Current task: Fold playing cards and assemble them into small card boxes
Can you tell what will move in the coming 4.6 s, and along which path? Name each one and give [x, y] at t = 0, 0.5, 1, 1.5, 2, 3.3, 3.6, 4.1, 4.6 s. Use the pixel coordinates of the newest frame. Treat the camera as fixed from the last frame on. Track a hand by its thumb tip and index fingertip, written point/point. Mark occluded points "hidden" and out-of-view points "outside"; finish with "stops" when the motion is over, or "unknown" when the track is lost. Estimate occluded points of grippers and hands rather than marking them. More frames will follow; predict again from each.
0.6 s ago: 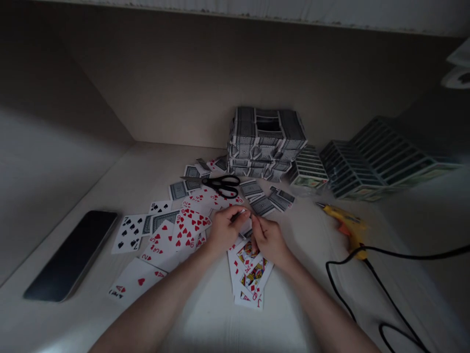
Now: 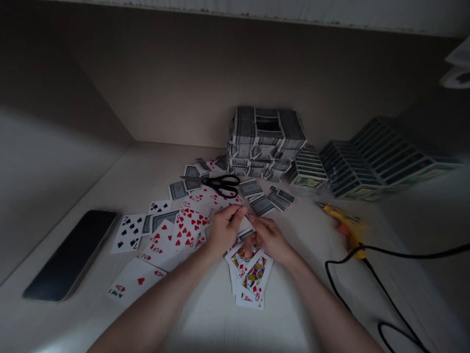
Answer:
folded clubs playing card: [245, 227] [247, 227] [246, 227] [246, 211] [250, 224] [244, 210] [248, 213] stops
left hand: [245, 211]/[245, 220] [248, 216]/[245, 222] [247, 214]/[243, 224] [234, 201]/[241, 206] [244, 208]/[237, 224] [234, 201]/[237, 201] [238, 203]/[240, 204] [241, 204]/[243, 204] [244, 204]/[244, 201]
right hand: [250, 217]/[241, 228] [248, 218]/[245, 234] [247, 220]/[243, 234] [254, 212]/[251, 212] [255, 211]/[256, 227] [252, 215]/[251, 206] [262, 207]/[251, 210] [258, 208]/[241, 213] [253, 229]/[249, 205]

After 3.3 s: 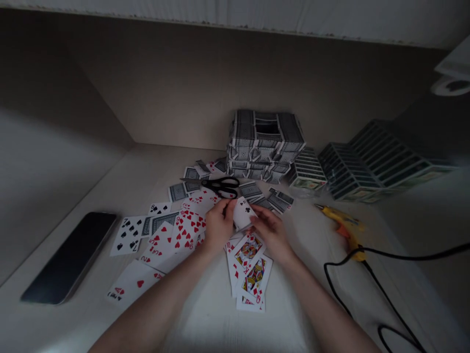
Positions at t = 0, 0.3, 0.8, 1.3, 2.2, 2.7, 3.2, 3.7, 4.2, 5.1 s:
folded clubs playing card: [244, 213] [247, 215] [248, 216] [250, 216] [267, 215] [268, 212] [263, 212] [264, 206] [256, 215] [255, 217]
left hand: [234, 204]/[236, 204] [237, 206]/[240, 206] [241, 206]/[243, 206] [243, 207]/[243, 204] [233, 201]/[232, 203] [235, 203]/[234, 202] [258, 230]/[251, 204] [257, 227]/[250, 202] [249, 227]/[255, 202] [249, 228]/[257, 205]
right hand: [251, 218]/[250, 209] [261, 209]/[251, 212] [257, 211]/[241, 216] [252, 231]/[248, 207] [280, 206]/[260, 213] [279, 209]/[263, 207] [272, 207]/[262, 206] [265, 210]/[261, 204] [255, 212]/[253, 205] [251, 219]/[257, 213]

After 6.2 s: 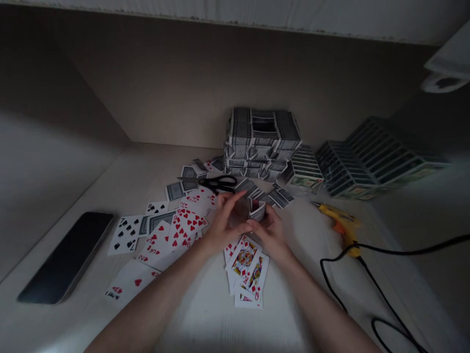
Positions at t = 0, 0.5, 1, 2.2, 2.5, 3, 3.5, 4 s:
folded clubs playing card: [257, 210] [252, 218] [248, 204] [247, 214] [248, 216] [246, 211] [247, 208] [247, 221]
left hand: [254, 230]/[247, 193] [246, 225]/[253, 217] [248, 219]/[243, 193] [246, 224]/[250, 202] [252, 227]/[251, 203] [249, 223]/[247, 200] [250, 216]/[244, 197] [249, 217]/[243, 212]
right hand: [249, 220]/[254, 204] [238, 233]/[249, 209] [257, 211]/[254, 200] [253, 213]/[254, 215] [256, 212]/[255, 216] [248, 218]/[247, 213] [251, 215]/[250, 215] [253, 212]/[249, 226]

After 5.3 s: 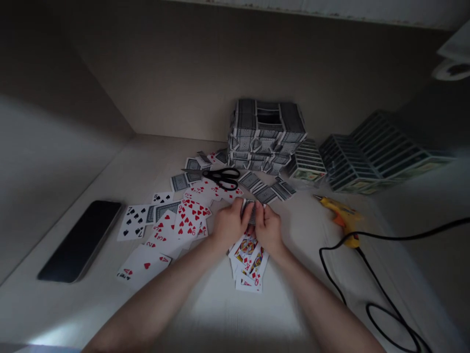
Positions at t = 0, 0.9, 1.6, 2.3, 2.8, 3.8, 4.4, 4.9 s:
folded clubs playing card: [249, 211] [257, 204] [249, 211] [252, 217] [256, 199] [258, 201] hidden hidden
king of diamonds card: [246, 248] [246, 248] [246, 248] [246, 248] [246, 248] [229, 243] [261, 195] [257, 198]
queen of diamonds card: [256, 263] [256, 263] [256, 263] [256, 263] [256, 263] [256, 263] [256, 263] [246, 248]
left hand: [250, 207]/[244, 209] [260, 211]/[254, 217] [251, 204]/[248, 210] [246, 203]/[243, 217] [233, 190]/[240, 199] [226, 185]/[233, 196] [240, 200]/[241, 199] [263, 226]/[252, 226]
right hand: [257, 206]/[252, 216] [266, 197]/[262, 211] [257, 203]/[256, 217] [256, 202]/[262, 223] [263, 198]/[261, 204] [231, 251]/[235, 226] [274, 196]/[275, 205] [269, 196]/[270, 204]

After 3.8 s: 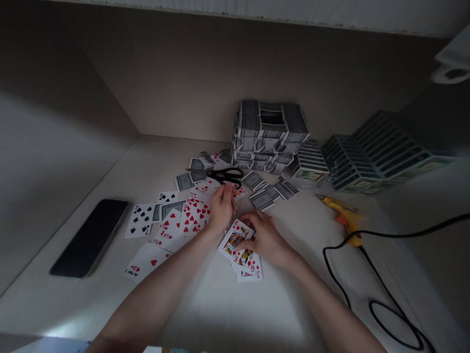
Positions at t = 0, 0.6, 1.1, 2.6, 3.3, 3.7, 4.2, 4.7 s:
king of diamonds card: [236, 239] [266, 194] [261, 196] [260, 199] [261, 206] [263, 200] stops
queen of diamonds card: [246, 258] [246, 258] [253, 245] [255, 214] [250, 203] [254, 202] [257, 199] [255, 197]
left hand: [231, 184]/[237, 195] [244, 198]/[245, 198] [267, 224]/[256, 224] [245, 193]/[247, 185] [247, 194]/[246, 193] stops
right hand: [236, 248]/[239, 224] [277, 195]/[278, 203] [273, 194]/[274, 203] [256, 208]/[254, 204] [252, 208]/[255, 208] [259, 200]/[257, 205] [256, 202]/[255, 202] [258, 199]/[255, 202]

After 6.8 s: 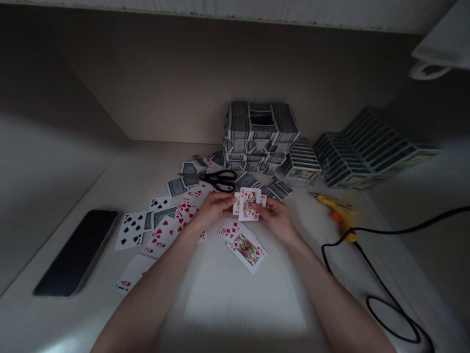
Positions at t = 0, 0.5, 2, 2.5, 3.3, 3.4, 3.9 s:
king of diamonds card: [258, 203] [260, 202] [256, 205] [256, 206] [260, 202] [260, 202] [258, 216]
left hand: [238, 200]/[241, 199] [244, 203]/[245, 202] [241, 197]/[238, 208] [241, 197]/[236, 211] [243, 202]/[236, 212] [243, 202]/[236, 212] [246, 206]/[237, 217]

